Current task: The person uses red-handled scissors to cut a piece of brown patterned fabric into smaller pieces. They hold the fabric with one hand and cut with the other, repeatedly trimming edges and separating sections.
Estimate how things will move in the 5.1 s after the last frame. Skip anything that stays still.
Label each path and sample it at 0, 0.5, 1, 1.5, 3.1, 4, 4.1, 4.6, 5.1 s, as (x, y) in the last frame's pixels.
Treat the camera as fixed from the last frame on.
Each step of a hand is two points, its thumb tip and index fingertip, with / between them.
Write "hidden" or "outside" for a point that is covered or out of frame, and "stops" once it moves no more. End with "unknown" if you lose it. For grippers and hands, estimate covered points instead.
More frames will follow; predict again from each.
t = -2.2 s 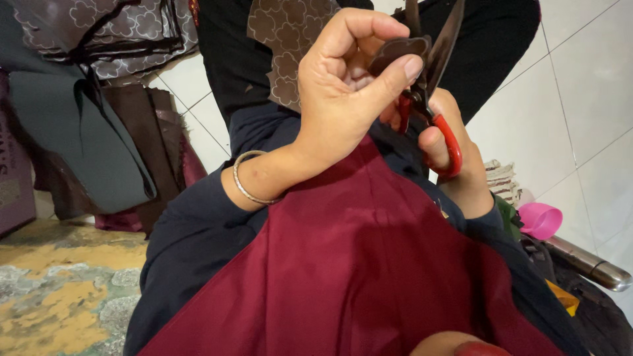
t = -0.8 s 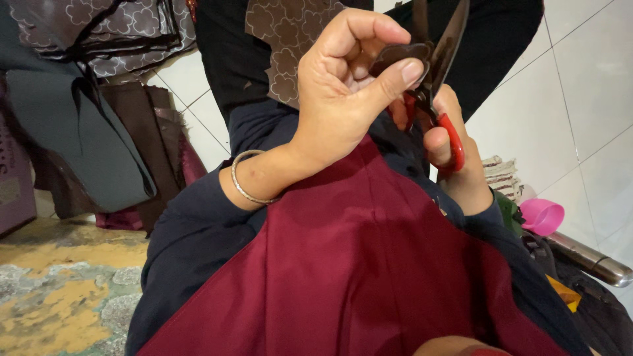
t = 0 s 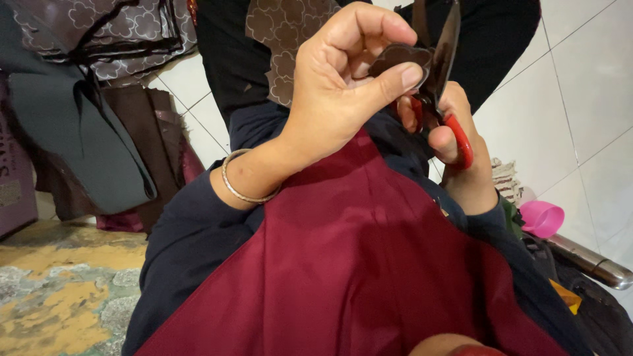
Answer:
red-handled scissors: (431, 101) (432, 96) (439, 89) (439, 85) (487, 69) (512, 63) (531, 64) (462, 90) (441, 99)
small brown fabric flower cutout: (401, 59) (397, 57) (399, 51) (396, 39) hidden hidden hidden hidden hidden
brown flower-patterned fabric sheet: (282, 38) (282, 38) (282, 38) (282, 38) (282, 38) (453, 48) (463, 46) (341, 12) (315, 37)
left hand: (410, 74)/(402, 42) (408, 70)/(395, 46) (414, 66)/(396, 40) (408, 55)/(386, 27) (308, 31)/outside (396, 76)/(409, 64) (408, 93)/(420, 82) (374, 53)/(339, 102) (366, 57)/(339, 101)
right hand: (451, 144)/(415, 124) (451, 138)/(406, 108) (457, 131)/(428, 114) (450, 119)/(436, 115) (470, 73)/(456, 88) (453, 87)/(466, 45) (467, 82)/(481, 40) (441, 116)/(432, 89) (422, 124)/(412, 113)

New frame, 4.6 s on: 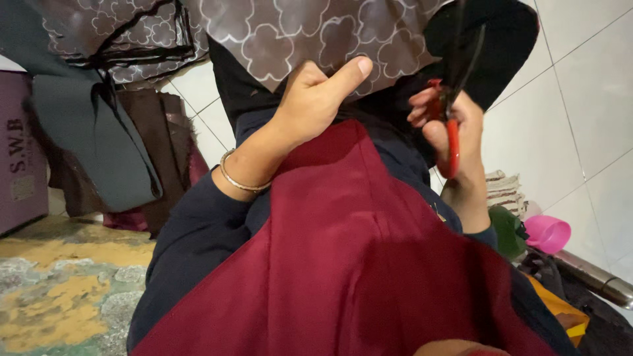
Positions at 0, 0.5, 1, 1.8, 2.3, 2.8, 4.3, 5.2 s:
red-handled scissors: (447, 99) (429, 108) (416, 129) (420, 135) (424, 143) (423, 149) (422, 153) (418, 150)
brown flower-patterned fabric sheet: (321, 30) (301, 48) (322, 56) (346, 75) (356, 84) (365, 72) (383, 82) (400, 78)
left hand: (362, 64)/(330, 109) (355, 68)/(331, 109) (348, 80)/(329, 119) (367, 90)/(350, 115) (370, 106)/(350, 113) (375, 107)/(330, 120) (381, 108)/(381, 95) (367, 96)/(358, 87)
right hand: (426, 123)/(420, 98) (411, 131)/(404, 121) (402, 156)/(405, 140) (408, 163)/(406, 146) (414, 172)/(412, 155) (413, 176)/(415, 159) (426, 183)/(404, 163) (416, 179)/(414, 167)

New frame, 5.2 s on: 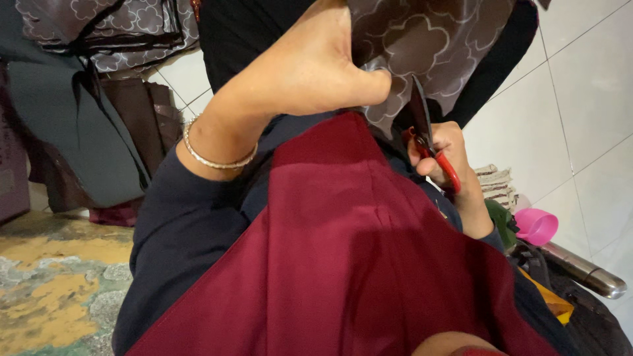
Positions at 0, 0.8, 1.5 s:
red-handled scissors: (426, 141) (543, 57) (580, 70)
brown flower-patterned fabric sheet: (425, 47) (438, 48) outside
left hand: (375, 77)/(364, 67) (379, 54)/(398, 34) (395, 15)/outside
right hand: (425, 174)/(420, 160) (464, 73)/(486, 75) (476, 24)/(511, 37)

